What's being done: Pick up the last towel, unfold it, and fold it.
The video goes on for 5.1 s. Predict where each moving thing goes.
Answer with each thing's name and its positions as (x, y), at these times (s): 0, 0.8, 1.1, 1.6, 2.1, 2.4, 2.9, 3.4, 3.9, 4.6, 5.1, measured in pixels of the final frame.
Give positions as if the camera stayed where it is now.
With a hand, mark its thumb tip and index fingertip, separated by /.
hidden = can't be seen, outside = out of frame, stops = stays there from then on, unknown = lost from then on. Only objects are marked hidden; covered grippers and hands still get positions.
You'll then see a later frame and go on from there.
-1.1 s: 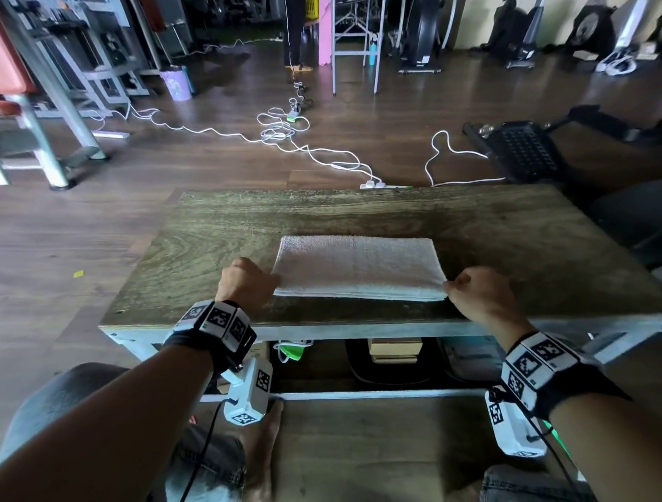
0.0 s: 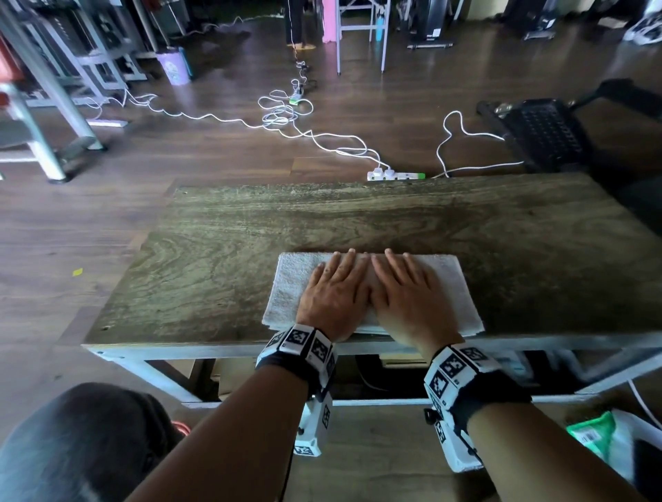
white towel with checkered stripe: (370, 292) (368, 293) (368, 294) (380, 300) (386, 302) (392, 297) (374, 314) (378, 295) (361, 293) (345, 279) (349, 282)
left hand: (366, 284)/(364, 254) (336, 288)/(333, 256) (335, 290)/(329, 257) (336, 299)/(333, 290) (324, 348)/(357, 299) (335, 335)/(350, 305) (342, 288)/(330, 317) (343, 267)/(332, 276) (401, 297)/(362, 268) (362, 294)/(369, 281) (369, 317)/(375, 308)
right hand: (374, 284)/(378, 256) (398, 291)/(422, 259) (401, 292)/(423, 268) (416, 324)/(404, 282) (449, 363)/(409, 306) (423, 346)/(409, 306) (414, 301)/(409, 323) (413, 287)/(418, 308) (418, 289)/(413, 274) (405, 308)/(391, 293) (399, 332)/(377, 295)

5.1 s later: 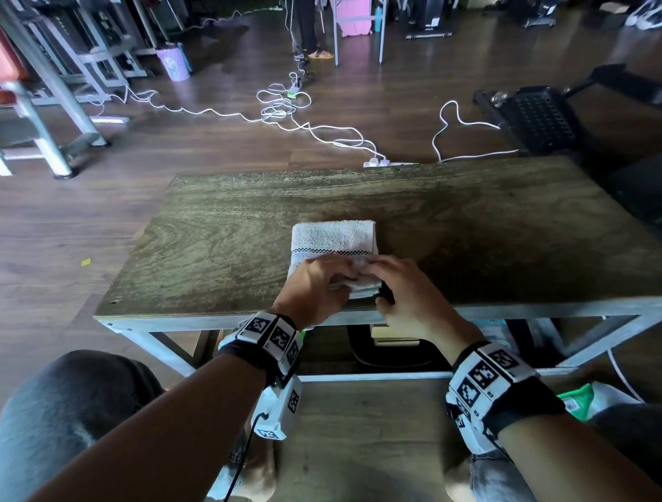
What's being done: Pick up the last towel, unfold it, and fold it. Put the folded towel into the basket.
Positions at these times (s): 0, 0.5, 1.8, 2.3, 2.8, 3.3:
white towel with checkered stripe: (334, 257) (347, 256) (304, 251) (182, 274) (102, 412) (104, 468)
left hand: (352, 287)/(357, 279) (354, 281)/(347, 243) (281, 249)/(276, 240) (157, 259)/(154, 271) (80, 425)/(53, 441) (120, 471)/(125, 480)
right hand: (380, 302)/(360, 269) (344, 266)/(342, 251) (328, 254)/(340, 234) (231, 273)/(234, 230) (124, 397)/(96, 375) (128, 446)/(109, 446)

